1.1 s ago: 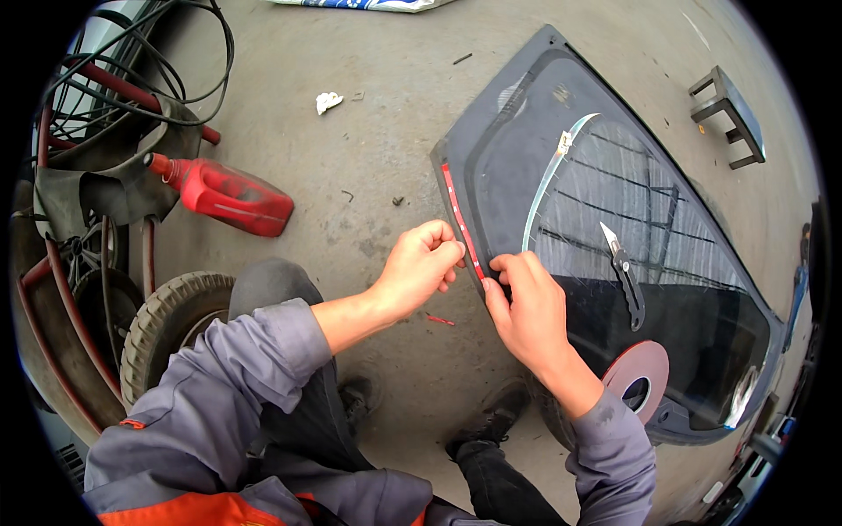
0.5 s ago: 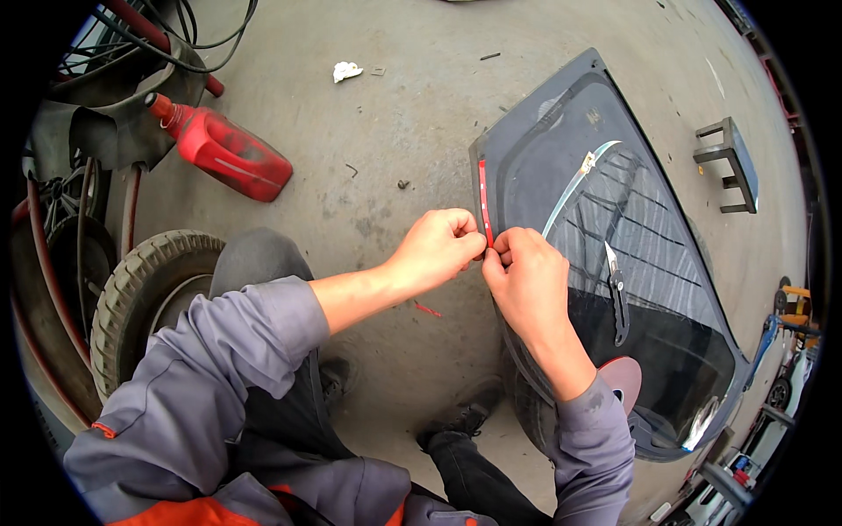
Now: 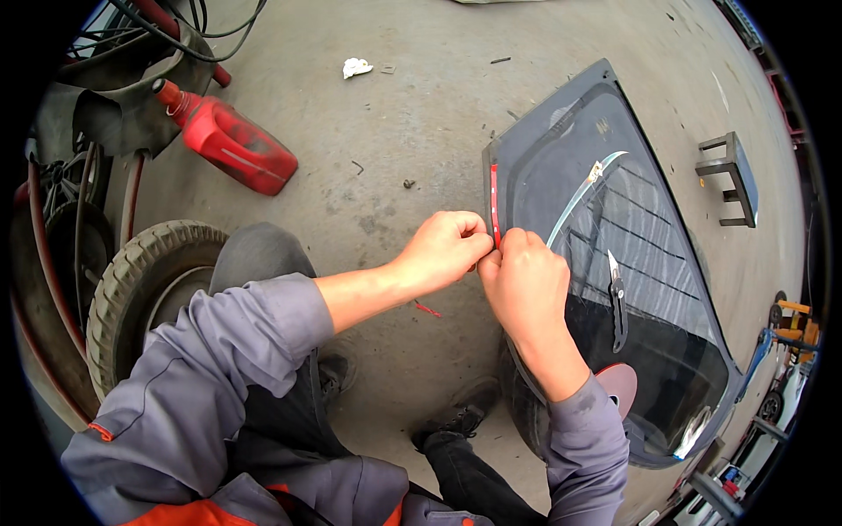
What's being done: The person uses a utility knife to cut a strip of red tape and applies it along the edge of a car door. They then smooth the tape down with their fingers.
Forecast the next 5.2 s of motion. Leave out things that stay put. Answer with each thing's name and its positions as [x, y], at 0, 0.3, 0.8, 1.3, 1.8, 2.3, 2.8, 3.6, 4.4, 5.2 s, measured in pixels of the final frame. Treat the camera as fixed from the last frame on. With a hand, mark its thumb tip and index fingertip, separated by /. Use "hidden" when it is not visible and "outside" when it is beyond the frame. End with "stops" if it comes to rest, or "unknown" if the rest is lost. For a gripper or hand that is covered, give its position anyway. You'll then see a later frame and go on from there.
left hand: [487, 242]/[481, 255] [488, 243]/[483, 255] [491, 253]/[486, 255] [487, 241]/[475, 244] [494, 246]/[484, 249] [494, 232]/[485, 240] [490, 250]/[484, 251] [491, 261]/[483, 255] [488, 255]/[481, 254] [512, 303]/[492, 308]
right hand: [504, 252]/[513, 256] [504, 256]/[508, 254] [512, 231]/[519, 231] [502, 216]/[511, 217] [528, 215]/[536, 217] [512, 211]/[520, 215] [514, 220]/[523, 220] [504, 244]/[518, 242] [507, 246]/[515, 247] [506, 232]/[513, 240]

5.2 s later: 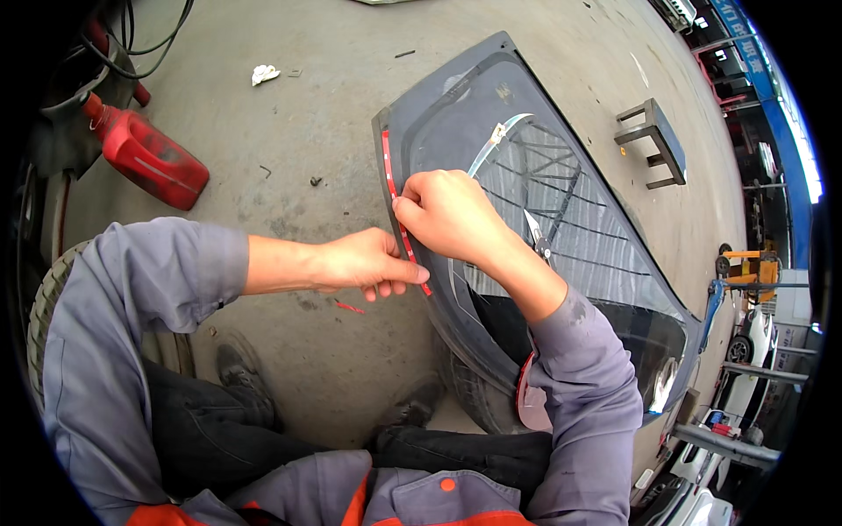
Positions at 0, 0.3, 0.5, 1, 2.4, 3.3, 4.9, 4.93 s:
left hand: [428, 277]/[409, 287] [431, 291]/[411, 298] [430, 296]/[411, 300] [428, 289]/[412, 296] [386, 197]/[382, 208] [392, 202]/[386, 214] stops
right hand: [409, 203]/[419, 212] [407, 204]/[417, 209] [407, 205]/[416, 210] [431, 175]/[442, 182] [409, 207]/[420, 208] [417, 208]/[424, 208] [408, 203]/[424, 206] [408, 203]/[425, 206]

